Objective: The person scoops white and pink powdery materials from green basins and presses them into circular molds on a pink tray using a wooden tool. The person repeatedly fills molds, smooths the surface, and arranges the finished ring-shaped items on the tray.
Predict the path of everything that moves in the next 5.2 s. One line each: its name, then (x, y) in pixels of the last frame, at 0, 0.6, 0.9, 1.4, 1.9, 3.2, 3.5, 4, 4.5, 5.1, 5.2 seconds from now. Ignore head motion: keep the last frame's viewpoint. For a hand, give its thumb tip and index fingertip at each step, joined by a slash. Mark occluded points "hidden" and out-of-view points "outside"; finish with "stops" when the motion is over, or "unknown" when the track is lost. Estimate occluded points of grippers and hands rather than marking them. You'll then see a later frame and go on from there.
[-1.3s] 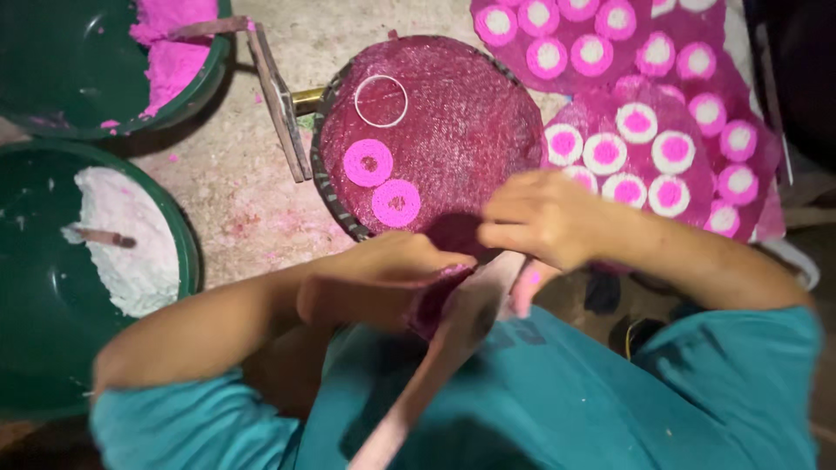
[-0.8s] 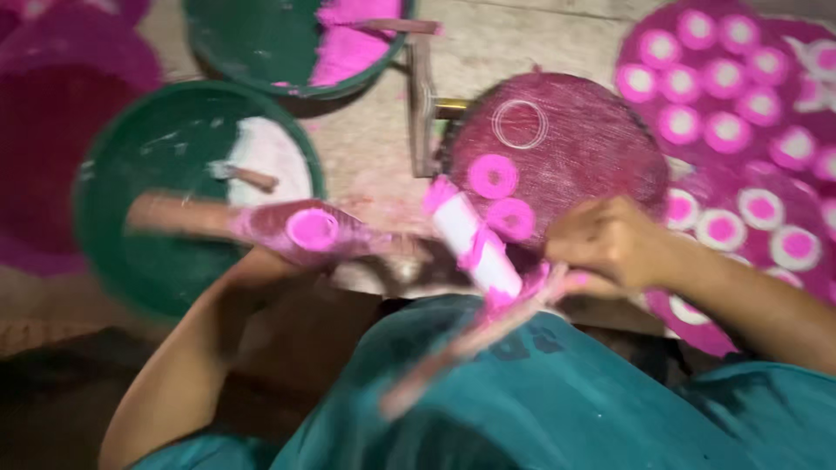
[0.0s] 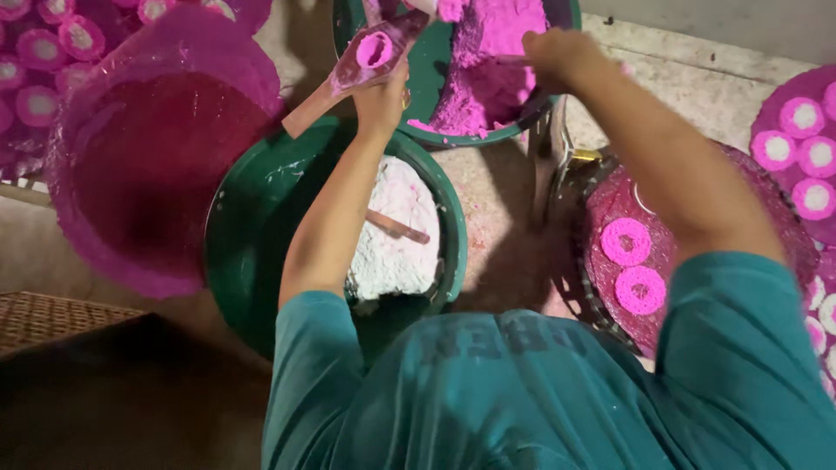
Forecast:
wooden lever press with white plunger: (375, 55) (372, 47) (379, 51) (448, 117) (409, 95) (464, 135) (435, 143) (437, 127) (420, 86) (396, 85) (386, 97)
wooden spatula coated in pink dough: (515, 60) (514, 101) (547, 105) (574, 100) (482, 134) (634, 105) (655, 144) (640, 161) (515, 118) (559, 98) (628, 35)
left hand: (405, 63)/(404, 67) (404, 52)/(378, 21) (406, 52)/(388, 24) (475, 136)/(462, 99) (433, 101)/(409, 59) (478, 145)/(470, 100) (454, 147)/(456, 123) (451, 136)/(446, 111) (446, 100)/(442, 49) (428, 101)/(415, 69) (414, 132)/(420, 111)
right hand: (543, 71)/(541, 53) (551, 124)/(548, 115) (578, 119)/(560, 108) (528, 123)/(524, 113) (506, 162)/(479, 116) (532, 142)/(555, 140) (581, 166)/(584, 152) (573, 164)/(569, 149) (534, 154)/(522, 121) (560, 123)/(547, 86) (643, 61)/(629, 28)

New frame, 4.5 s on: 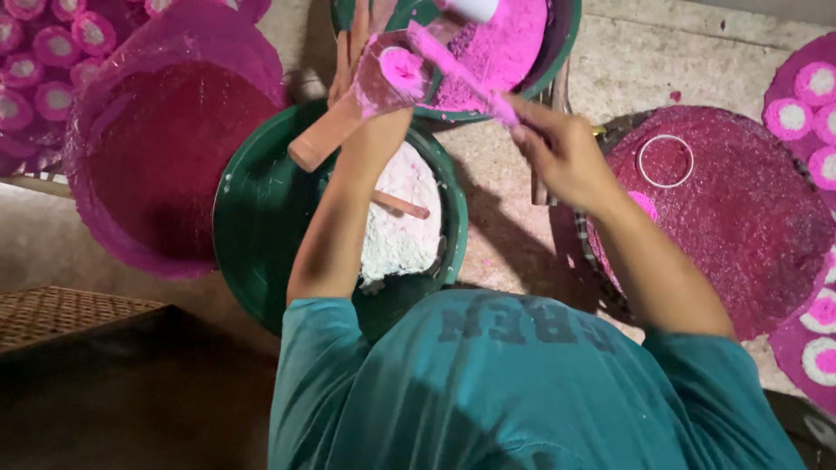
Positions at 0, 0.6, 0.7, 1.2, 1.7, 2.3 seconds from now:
wooden lever press with white plunger: (396, 73) (370, 74) (361, 86) (365, 42) (439, 96) (589, 236)
wooden spatula coated in pink dough: (494, 101) (534, 78) (603, 4) (541, 22) hidden hidden
left hand: (425, 86)/(415, 33) (404, 89)/(389, 55) (393, 122)/(397, 99) (412, 80)/(421, 57) (464, 142)/(491, 125) (596, 267)/(593, 231)
right hand: (513, 138)/(499, 104) (533, 104)/(517, 66) (617, 32)/outside (544, 44)/(527, 16) (560, 3)/outside (676, 319)/(736, 326)

